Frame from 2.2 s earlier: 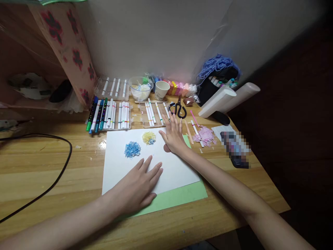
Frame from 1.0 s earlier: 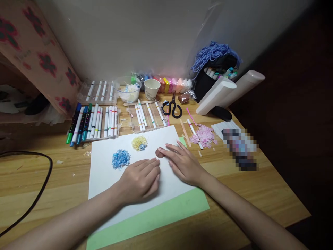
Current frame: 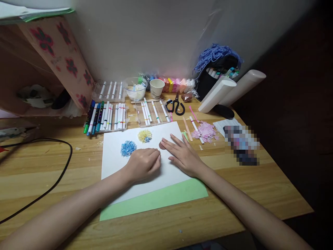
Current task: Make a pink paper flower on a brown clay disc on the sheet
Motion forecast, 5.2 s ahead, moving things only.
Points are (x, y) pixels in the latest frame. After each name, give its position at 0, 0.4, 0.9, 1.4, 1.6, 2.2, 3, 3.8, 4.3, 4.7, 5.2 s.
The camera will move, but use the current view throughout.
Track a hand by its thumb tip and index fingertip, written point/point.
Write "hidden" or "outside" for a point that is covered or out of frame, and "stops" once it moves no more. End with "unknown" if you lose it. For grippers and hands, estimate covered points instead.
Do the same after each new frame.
left hand: (159, 157)/(160, 160) (159, 158)/(159, 160) (164, 159)/(167, 144) (166, 165)/(169, 147) (166, 165)/(168, 148) (165, 157)/(165, 141) (163, 160)/(168, 146) (157, 155)/(163, 151) (161, 158)/(165, 146) (163, 164)/(169, 150) (166, 167)/(171, 154)
right hand: (167, 159)/(160, 143) (167, 163)/(161, 144) (171, 156)/(167, 137) (172, 152)/(166, 138) (170, 154)/(164, 140) (172, 160)/(166, 146) (172, 157)/(166, 142) (171, 158)/(162, 148) (175, 155)/(167, 145) (168, 158)/(163, 142) (173, 154)/(165, 142)

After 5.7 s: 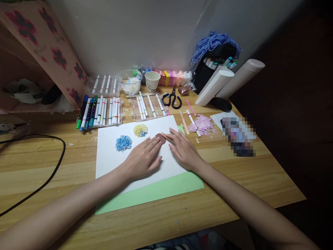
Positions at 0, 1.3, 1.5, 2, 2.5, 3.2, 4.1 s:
left hand: (160, 157)/(164, 143) (160, 159)/(165, 148) (160, 161)/(164, 150) (163, 159)/(165, 138) (159, 157)/(163, 140) (161, 157)/(162, 134) (164, 183)/(179, 167)
right hand: (170, 146)/(163, 134) (174, 149)/(162, 142) (174, 151)/(162, 144) (172, 148)/(163, 136) (166, 152)/(161, 138) (171, 152)/(165, 142) (195, 130)/(195, 131)

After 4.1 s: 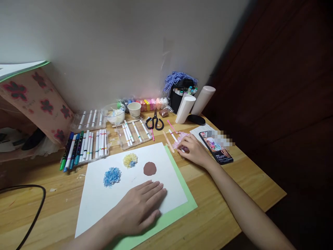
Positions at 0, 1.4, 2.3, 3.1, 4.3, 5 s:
wooden craft stick: (169, 142) (190, 130) (192, 130) (167, 156) (158, 154) (163, 154)
small pink paper scrap: hidden hidden (161, 144) (152, 165) (149, 165) (149, 164)
left hand: (157, 213)/(169, 191) (166, 158)/(166, 160) (161, 142)/(157, 147) (150, 161)/(148, 164) (142, 170)/(141, 175) (145, 179)/(143, 185)
right hand: (178, 149)/(179, 150) (202, 129)/(202, 130) (210, 128)/(208, 131) (176, 151)/(175, 150) (153, 154)/(156, 157) (157, 159)/(158, 165)

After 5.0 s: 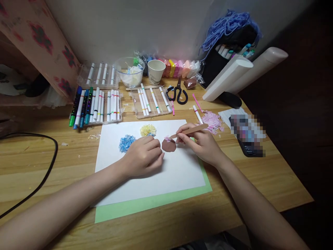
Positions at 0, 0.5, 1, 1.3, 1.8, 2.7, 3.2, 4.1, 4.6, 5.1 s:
wooden craft stick: (189, 131) (189, 130) (190, 131) (188, 129) (189, 130) (186, 128) (187, 129) (237, 115) (214, 123) (208, 128)
left hand: (163, 153)/(158, 158) (163, 154)/(158, 159) (163, 154)/(158, 160) (164, 154)/(159, 159) (164, 154)/(158, 160) (164, 155)/(158, 160) (164, 154)/(159, 159) (163, 154)/(158, 160) (174, 114)/(170, 118) (176, 112)/(176, 113)
right hand: (180, 135)/(178, 142) (180, 133)/(178, 138) (181, 134)/(179, 139) (179, 133)/(178, 138) (179, 133)/(179, 136) (175, 132)/(176, 134) (175, 133)/(176, 135) (213, 114)/(208, 115) (207, 124)/(198, 122) (219, 117)/(213, 113)

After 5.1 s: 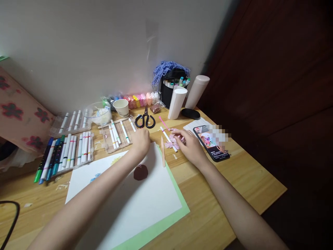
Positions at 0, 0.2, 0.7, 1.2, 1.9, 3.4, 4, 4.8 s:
thin pink plastic tool: (145, 134) (146, 133) (166, 150) (190, 128) (167, 149) (154, 158) (141, 156) (143, 159)
small pink paper scrap: hidden hidden hidden (171, 143) (147, 166) (143, 166) stops
left hand: (144, 140)/(146, 140) (144, 144)/(145, 148) (163, 150)/(161, 157) (171, 144)/(169, 144) (143, 164)/(142, 167) (135, 159)/(134, 163) (91, 177)/(84, 193) (91, 178)/(87, 192)
right hand: (176, 137)/(171, 135) (171, 142)/(164, 135) (175, 138)/(169, 139) (190, 127)/(183, 130) (168, 146)/(163, 152) (153, 157)/(149, 164) (138, 155)/(138, 161) (140, 157)/(143, 162)

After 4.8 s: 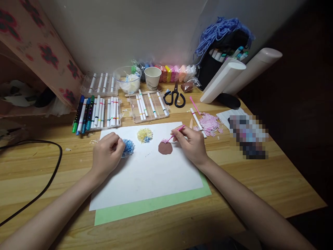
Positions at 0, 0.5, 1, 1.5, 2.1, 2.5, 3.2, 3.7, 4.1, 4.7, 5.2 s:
thin pink plastic tool: (175, 134) (176, 133) (219, 121) (211, 122) (213, 120) (178, 143) (182, 144) (183, 146) (181, 146) (180, 146) (177, 147)
small pink paper scrap: hidden hidden hidden (202, 125) (201, 125) (169, 154) (162, 144) stops
left hand: (120, 140)/(117, 150) (121, 140)/(117, 151) (151, 169)/(147, 181) (176, 182)/(170, 191) (170, 174)/(165, 185) (163, 154)/(163, 155) (158, 142)/(157, 145) (159, 143)/(157, 148) (160, 143)/(158, 148) (160, 141)/(158, 145) (159, 143)/(155, 149)
right hand: (173, 131)/(173, 137) (175, 129)/(174, 136) (214, 122)/(210, 122) (204, 125)/(204, 126) (203, 125)/(206, 124) (172, 154)/(175, 152) (185, 143)/(174, 150) (187, 143)/(178, 152) (183, 145)/(175, 154) (181, 146)/(175, 154) (175, 148)/(172, 154)

